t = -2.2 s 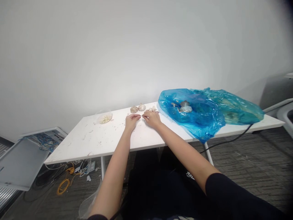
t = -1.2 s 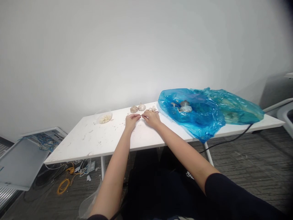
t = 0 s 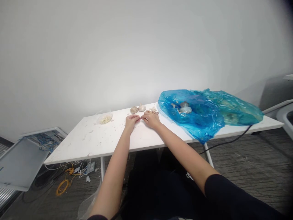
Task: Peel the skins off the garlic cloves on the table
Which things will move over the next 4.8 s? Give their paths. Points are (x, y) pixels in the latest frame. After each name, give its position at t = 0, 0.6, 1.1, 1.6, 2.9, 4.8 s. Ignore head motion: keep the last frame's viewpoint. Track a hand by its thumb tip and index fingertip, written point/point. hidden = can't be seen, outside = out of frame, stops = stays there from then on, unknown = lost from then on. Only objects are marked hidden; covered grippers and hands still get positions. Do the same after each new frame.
metal tweezers: (144, 118) (145, 117) (145, 117) (145, 117) (146, 117) (151, 127)

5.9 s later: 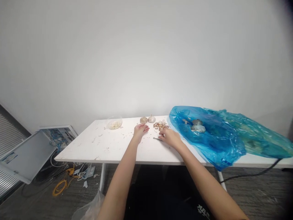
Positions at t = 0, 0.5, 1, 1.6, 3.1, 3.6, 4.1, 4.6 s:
metal tweezers: (160, 139) (154, 123) (156, 127) stops
right hand: (158, 136)/(159, 137) (155, 124)/(154, 125) (155, 126)/(154, 127) stops

